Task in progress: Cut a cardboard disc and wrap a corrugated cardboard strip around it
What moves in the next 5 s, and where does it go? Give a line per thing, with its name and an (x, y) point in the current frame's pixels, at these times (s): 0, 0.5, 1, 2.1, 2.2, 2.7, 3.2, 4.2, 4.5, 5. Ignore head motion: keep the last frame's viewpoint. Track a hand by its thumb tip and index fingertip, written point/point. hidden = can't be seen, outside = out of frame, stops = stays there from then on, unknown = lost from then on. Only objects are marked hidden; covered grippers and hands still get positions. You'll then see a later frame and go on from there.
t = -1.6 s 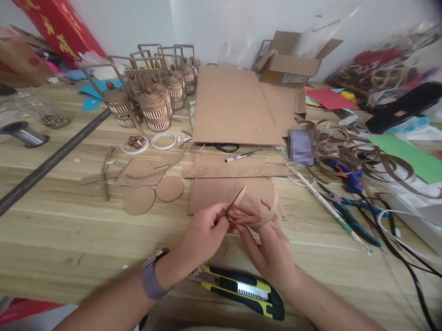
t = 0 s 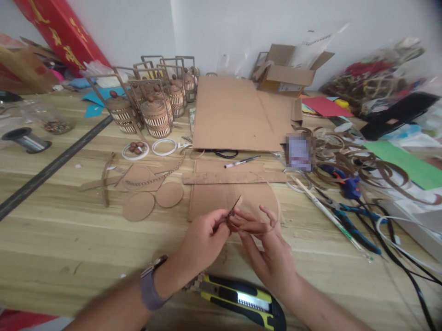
corrugated cardboard strip: (229, 215) (227, 215) (229, 215) (197, 292) (197, 292) (195, 295) (196, 289) (197, 243) (195, 242) (194, 247)
curled brown paper liner strip: (275, 219) (263, 234) (273, 220) (277, 220) (276, 224) (273, 212) (273, 202) (225, 163) (220, 161) (224, 167)
yellow and black utility knife: (242, 300) (242, 300) (242, 300) (242, 300) (242, 300) (242, 300) (242, 300) (245, 249) (260, 248) (265, 259)
left hand: (226, 224)/(243, 218) (226, 223)/(240, 215) (231, 222)/(240, 214) (227, 221)/(239, 218) (226, 221)/(238, 220) (230, 223)/(238, 211) (233, 223)/(236, 235) (216, 190)/(216, 198) (212, 188)/(213, 196) (216, 192)/(216, 196)
right hand: (243, 231)/(237, 232) (242, 230)/(232, 229) (244, 231)/(239, 232) (240, 231)/(235, 230) (241, 231)/(234, 229) (240, 227)/(237, 225) (241, 223)/(239, 220) (245, 252)/(237, 245) (243, 224)/(234, 223) (256, 256)/(235, 210)

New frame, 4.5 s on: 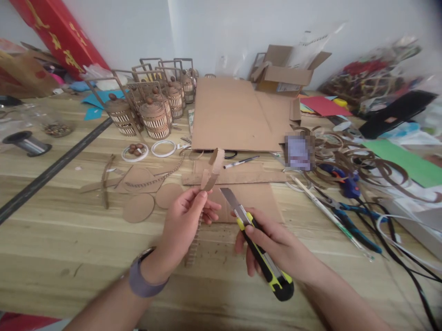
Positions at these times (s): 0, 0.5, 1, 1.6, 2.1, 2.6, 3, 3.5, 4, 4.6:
corrugated cardboard strip: (195, 243) (193, 247) (195, 252) (201, 259) (198, 265) (197, 271) (199, 275) (201, 255) (199, 274) (195, 291)
curled brown paper liner strip: (218, 162) (223, 167) (237, 177) (254, 194) (265, 198) (266, 197) (265, 194) (247, 189) (272, 227) (269, 210)
yellow and black utility knife: (259, 248) (264, 258) (258, 224) (253, 234) (252, 235) (253, 234) (255, 231) (256, 235) (252, 238) (249, 247)
left hand: (211, 188)/(212, 197) (215, 193)/(215, 197) (221, 198)/(216, 205) (221, 207)/(230, 213) (224, 209)/(233, 221) (227, 213)/(235, 227) (231, 214)/(241, 221) (223, 203)/(227, 207) (224, 210)/(229, 211) (236, 229)/(247, 230)
right hand: (242, 224)/(234, 223) (255, 256)/(234, 210) (251, 224)/(236, 205) (244, 231)/(227, 208) (243, 232)/(228, 206) (243, 230)/(227, 204) (246, 227)/(227, 205) (245, 235)/(232, 203) (237, 232)/(230, 209) (246, 225)/(244, 225)

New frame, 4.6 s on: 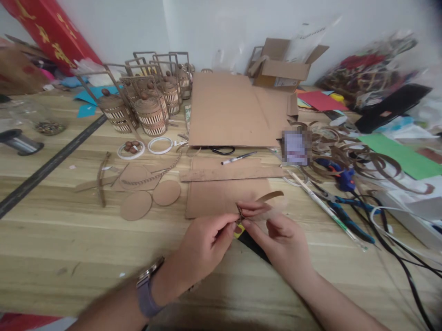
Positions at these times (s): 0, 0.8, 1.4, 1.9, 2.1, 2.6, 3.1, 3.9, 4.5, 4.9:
corrugated cardboard strip: (193, 285) (190, 290) (194, 290) (184, 295) (184, 295) (182, 295) (179, 297) (202, 267) (237, 239) (212, 223)
curled brown paper liner strip: (266, 204) (270, 200) (271, 204) (276, 202) (273, 205) (280, 201) (280, 201) (409, 151) hidden hidden
left hand: (233, 224)/(244, 225) (236, 222)/(242, 232) (234, 224)/(241, 227) (233, 223)/(240, 226) (229, 227)/(237, 225) (233, 224)/(240, 226) (232, 221)/(240, 223) (229, 211)/(229, 209) (242, 243)/(251, 224) (194, 237)/(192, 260)
right hand: (244, 219)/(241, 219) (243, 222)/(239, 225) (242, 224)/(238, 228) (241, 225)/(236, 227) (241, 229)/(235, 229) (242, 225)/(237, 227) (244, 224)/(241, 228) (353, 170)/(350, 172) (248, 223)/(254, 241) (262, 248)/(259, 228)

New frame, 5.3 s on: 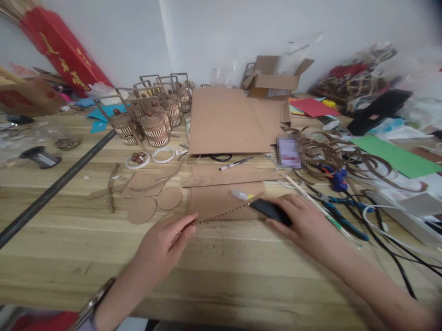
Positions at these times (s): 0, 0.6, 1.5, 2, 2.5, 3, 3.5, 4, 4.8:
corrugated cardboard strip: (218, 216) (230, 241) (247, 236) (246, 236) (241, 238) (241, 238) (241, 238) (241, 238) (249, 236)
yellow and black utility knife: (264, 207) (271, 202) stops
roll of white double-sided tape: (287, 177) (287, 177) (288, 177) (300, 161) (255, 190) (239, 205) (247, 219) (246, 210) (328, 253)
left hand: (193, 226)/(201, 219) (220, 245)/(224, 239) (212, 243)/(219, 241) (211, 239)/(217, 243) (223, 222)/(229, 220) (237, 208)/(233, 202) (231, 217)/(242, 207) (229, 215)/(235, 219) (217, 243)/(225, 245)
right hand: (267, 217)/(266, 204) (237, 240)/(238, 241) (285, 185)/(286, 186) (299, 158)/(305, 167) (267, 204)/(266, 205) (247, 228)/(239, 226) (262, 216)/(252, 225) (252, 226)/(243, 223) (307, 212)/(308, 220)

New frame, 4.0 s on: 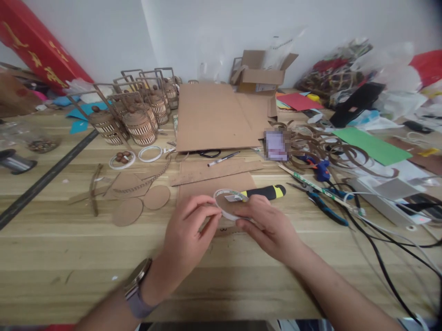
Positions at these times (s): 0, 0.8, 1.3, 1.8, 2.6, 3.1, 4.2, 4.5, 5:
corrugated cardboard strip: (227, 231) (238, 229) (241, 230) (231, 233) (215, 238) (210, 241) (200, 241) stops
roll of white double-sided tape: (230, 204) (306, 241) (241, 227) (198, 241) (262, 266) (257, 272) (226, 262) stops
left hand: (214, 210)/(220, 214) (207, 239)/(214, 240) (218, 247)/(227, 245) unknown
right hand: (237, 219)/(228, 217) (287, 202)/(289, 210) (227, 177)/(237, 187) (186, 192)/(200, 200) (236, 243)/(244, 242) (236, 247)/(241, 246) (209, 240)/(213, 246) (209, 240)/(212, 246) (211, 238)/(210, 244)

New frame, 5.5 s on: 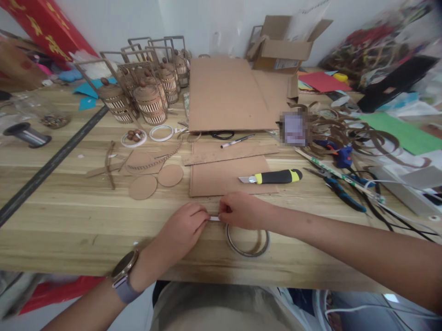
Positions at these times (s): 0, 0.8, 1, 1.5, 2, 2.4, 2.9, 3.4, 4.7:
corrugated cardboard strip: (214, 219) (216, 219) (216, 219) (217, 218) (222, 216) (236, 217) stops
roll of white double-sided tape: (247, 236) (247, 236) (247, 236) (246, 236) (251, 234) (295, 233) (297, 240) (296, 239) (294, 242)
left hand: (206, 217)/(210, 223) (207, 216)/(212, 225) (205, 220)/(212, 224) (209, 220)/(212, 227) (210, 217)/(215, 226) (207, 216)/(218, 224) (207, 217)/(219, 224) (206, 218)/(219, 224) (248, 224)/(252, 230)
right hand: (225, 216)/(223, 220) (224, 216)/(222, 220) (223, 216)/(222, 220) (224, 215)/(222, 219) (233, 211)/(240, 224) (266, 218)/(269, 224) (265, 218)/(273, 225) (265, 217)/(274, 225) (267, 218)/(270, 224)

